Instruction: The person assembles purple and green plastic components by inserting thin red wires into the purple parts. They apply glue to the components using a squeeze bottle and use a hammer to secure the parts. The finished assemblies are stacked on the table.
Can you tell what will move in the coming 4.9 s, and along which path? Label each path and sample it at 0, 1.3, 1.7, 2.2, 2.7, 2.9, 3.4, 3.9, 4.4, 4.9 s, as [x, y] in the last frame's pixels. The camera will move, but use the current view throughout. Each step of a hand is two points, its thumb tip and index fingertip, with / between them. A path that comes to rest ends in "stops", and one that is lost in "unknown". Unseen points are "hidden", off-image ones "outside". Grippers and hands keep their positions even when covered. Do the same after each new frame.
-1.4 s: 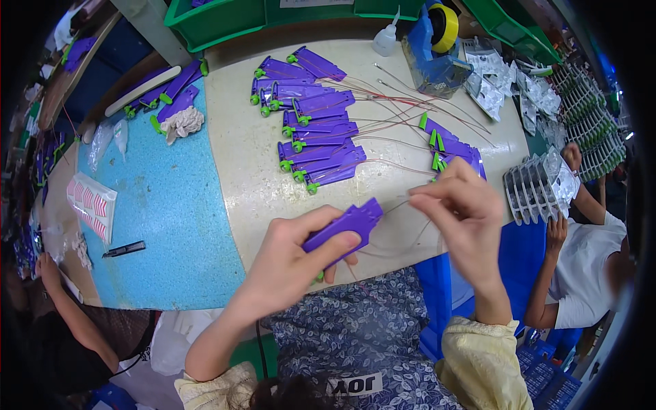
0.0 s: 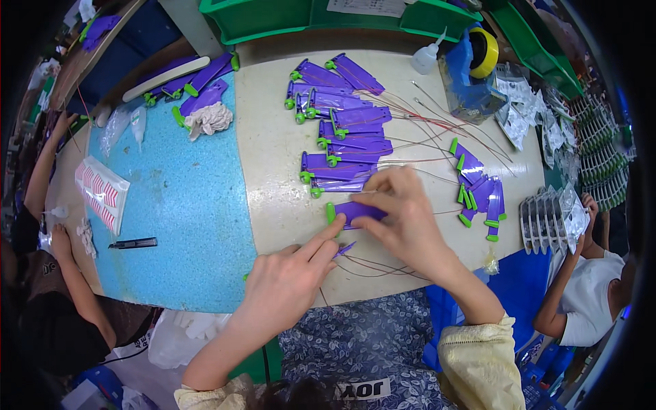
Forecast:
bunch of purple and green wired assemblies: [341, 251] [347, 252] [359, 261] [315, 218] [339, 285] [336, 268] [324, 248] [333, 248] [344, 273] [303, 230]
purple fin half with motor and red wire: [354, 220] [385, 257] [366, 260] hidden hidden hidden hidden hidden hidden hidden
purple fin half with motor and red wire: [338, 184] [338, 184] [338, 184] [346, 193] [354, 213] [354, 220] [368, 249] [370, 250] [357, 257] hidden
purple fin cover with green tip: [355, 213] [384, 252] [365, 252] hidden hidden hidden hidden hidden hidden hidden
purple fin cover with green tip: hidden hidden hidden hidden [421, 191] [354, 214] [369, 245] [371, 247] [360, 253] hidden
left hand: [333, 267]/[329, 252] [366, 265]/[360, 240] [378, 260]/[374, 250] [316, 218]/[309, 206] [331, 295]/[328, 282] [326, 277]/[323, 265] [342, 258]/[329, 231] [360, 264]/[354, 229] [369, 256]/[369, 261] [309, 234]/[303, 223]
right hand: [362, 218]/[362, 198] [394, 256]/[401, 241] [422, 258]/[424, 237] [380, 217]/[391, 190] [424, 194]/[425, 183] [348, 213]/[347, 205] [351, 254]/[370, 228] [386, 255]/[392, 237] [431, 224]/[435, 218] [440, 178]/[447, 162]

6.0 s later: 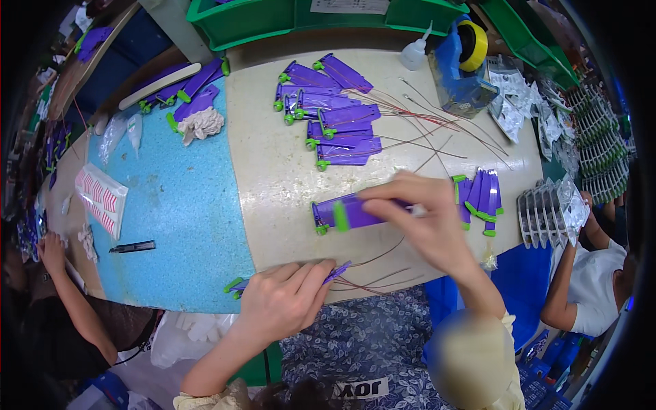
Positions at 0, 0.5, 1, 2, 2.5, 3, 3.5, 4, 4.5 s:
bunch of purple and green wired assemblies: [330, 275] [301, 231] [315, 242] [316, 255] [309, 207] [326, 226] [247, 270] [320, 228] [348, 239]
purple fin half with motor and red wire: [333, 214] [357, 224] [354, 242] [333, 239] hidden hidden hidden hidden hidden
purple fin half with motor and red wire: [348, 152] [348, 152] [348, 152] [348, 152] [348, 152] [348, 152] [345, 208] [354, 228] [369, 241]
purple fin cover with green tip: [364, 211] [355, 220] [354, 239] [335, 234] hidden hidden hidden hidden hidden
purple fin cover with green tip: hidden hidden hidden hidden hidden [472, 182] [345, 203] [356, 225] [369, 237]
left hand: [321, 282]/[326, 265] [312, 255]/[307, 235] [341, 252]/[336, 223] [339, 228]/[347, 240] [315, 214]/[309, 200] [327, 237]/[326, 219] [322, 261]/[324, 241] [341, 239]/[330, 208] [363, 253]/[348, 221]
right hand: [380, 197]/[375, 186] [343, 235]/[353, 211] [378, 240]/[385, 225] [414, 192]/[419, 189] [411, 202]/[417, 174] [467, 194]/[470, 171] [353, 209]/[345, 187] [339, 240]/[360, 210] [351, 279]/[349, 222]

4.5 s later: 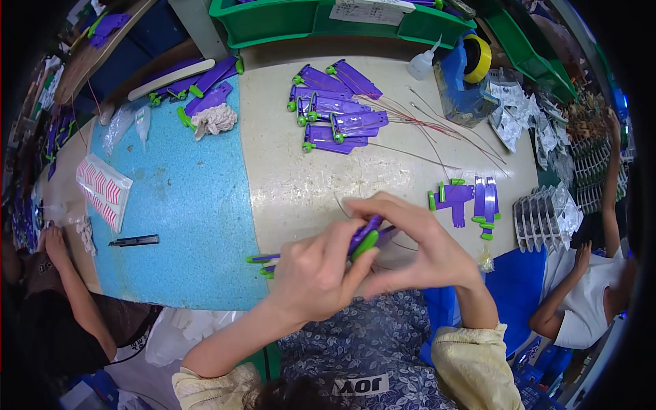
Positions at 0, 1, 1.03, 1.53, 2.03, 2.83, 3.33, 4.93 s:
bunch of purple and green wired assemblies: [359, 236] [335, 242] [347, 237] [328, 250] [325, 257] [302, 239] [297, 241] [223, 215]
purple fin half with motor and red wire: [379, 238] [374, 244] [374, 247] [363, 247] [343, 243] [323, 232] [312, 226] [344, 261]
purple fin cover with green tip: [379, 235] [374, 241] [374, 244] [364, 243] [343, 238] [325, 226] [314, 219] [343, 255]
purple fin cover with green tip: hidden hidden hidden hidden hidden [456, 186] [410, 174] [410, 174]
left hand: [372, 250]/[360, 218] [353, 248]/[342, 224] [366, 256]/[354, 226] [348, 256]/[350, 227] [357, 239]/[349, 245] [322, 244]/[314, 236] [321, 213]/[327, 226] [338, 248]/[358, 254]
right hand: [361, 274]/[361, 220] [356, 256]/[365, 237] [355, 258]/[366, 238] [387, 248]/[392, 231] [409, 236]/[414, 230] [461, 189]/[463, 177] [356, 234]/[361, 220] [393, 231]/[403, 227]

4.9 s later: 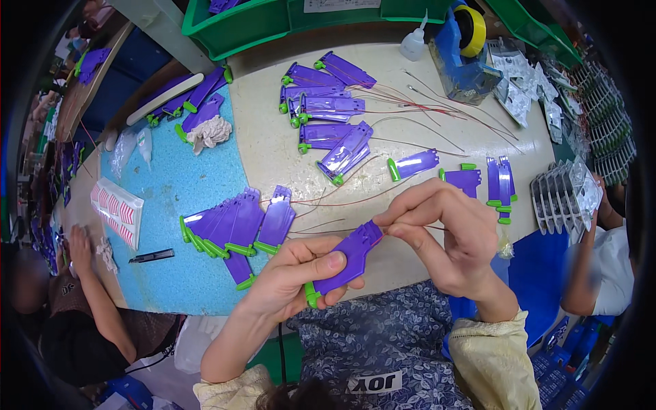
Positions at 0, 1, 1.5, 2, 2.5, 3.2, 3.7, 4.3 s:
purple fin half with motor and red wire: [345, 263] [372, 275] [384, 289] [378, 278] [360, 250] [347, 247] [346, 226] [345, 216]
purple fin half with motor and red wire: [346, 152] [346, 152] [346, 152] [346, 152] [346, 152] [346, 152] [346, 152] [343, 175]
purple fin cover with green tip: [343, 257] [374, 269] [386, 279] [377, 271] [359, 244] [346, 244] [345, 224] [345, 215]
purple fin cover with green tip: [414, 164] [414, 164] [414, 164] [414, 164] [414, 164] [416, 154] [488, 104] [338, 169]
left hand: [337, 251]/[362, 254] [380, 218]/[390, 262] [385, 236]/[391, 287] [384, 254]/[388, 282] [370, 246]/[373, 253] [360, 250]/[360, 244] [330, 241]/[325, 226] [326, 237]/[323, 232]
right hand: [394, 229]/[403, 225] [396, 271]/[420, 255] [409, 260]/[432, 251] [419, 249]/[432, 243] [410, 252]/[415, 225] [422, 160]/[420, 146] [474, 100]/[470, 79] [350, 178]/[336, 163]

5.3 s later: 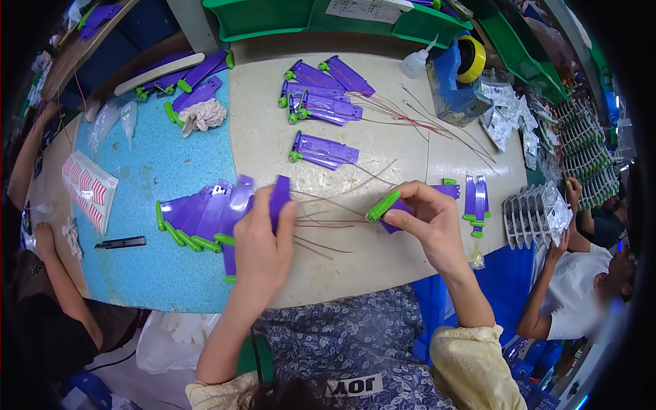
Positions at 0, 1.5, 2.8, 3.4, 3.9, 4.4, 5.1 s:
purple fin half with motor and red wire: [392, 215] [341, 237] hidden hidden hidden hidden hidden
purple fin half with motor and red wire: [325, 152] [325, 152] [342, 180] [368, 202] [364, 227] [333, 241] hidden
purple fin cover with green tip: [392, 210] [344, 229] hidden hidden hidden hidden hidden
purple fin cover with green tip: [444, 191] [444, 191] [341, 172] [368, 197] [365, 223] [337, 235] hidden
left hand: [295, 208]/[284, 196] [344, 229]/[345, 241] [307, 238]/[313, 219] [364, 212]/[355, 189] [355, 242]/[360, 212] [344, 227]/[345, 237] [337, 267]/[334, 252]
right hand: [384, 217]/[386, 199] [373, 264]/[374, 255] [351, 175]/[349, 162] [359, 216]/[380, 191] [385, 222]/[389, 207] [378, 259]/[378, 253] [445, 221]/[448, 198]

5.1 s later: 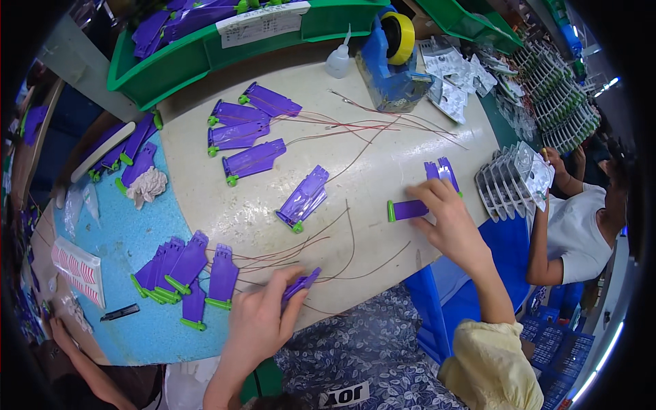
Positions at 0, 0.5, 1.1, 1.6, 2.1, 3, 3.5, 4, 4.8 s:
purple fin half with motor and red wire: [304, 198] [302, 208] [297, 210] [292, 210] [341, 248] [357, 274] [370, 279] [339, 286] hidden
purple fin cover with green tip: [409, 209] [300, 204] [305, 195] [288, 206] [339, 246] [357, 272] [371, 278] [341, 281] hidden
purple fin cover with green tip: hidden [433, 185] [433, 185] [433, 185] [433, 185] [433, 185] [433, 185] [433, 185] [432, 172]
left hand: [306, 294]/[299, 281] [296, 273]/[288, 266] [267, 276]/[258, 266] [294, 271]/[286, 257] [333, 267]/[313, 234] [357, 282]/[346, 263] [373, 288]/[372, 271] [336, 271]/[340, 277] [330, 309]/[330, 292]
right hand: [412, 218]/[409, 195] [302, 203]/[292, 191] [308, 206]/[307, 193] [292, 209]/[281, 196] [334, 258]/[344, 244] [351, 282]/[364, 255] [390, 270]/[391, 259] [373, 308]/[373, 301] [427, 184]/[434, 180]

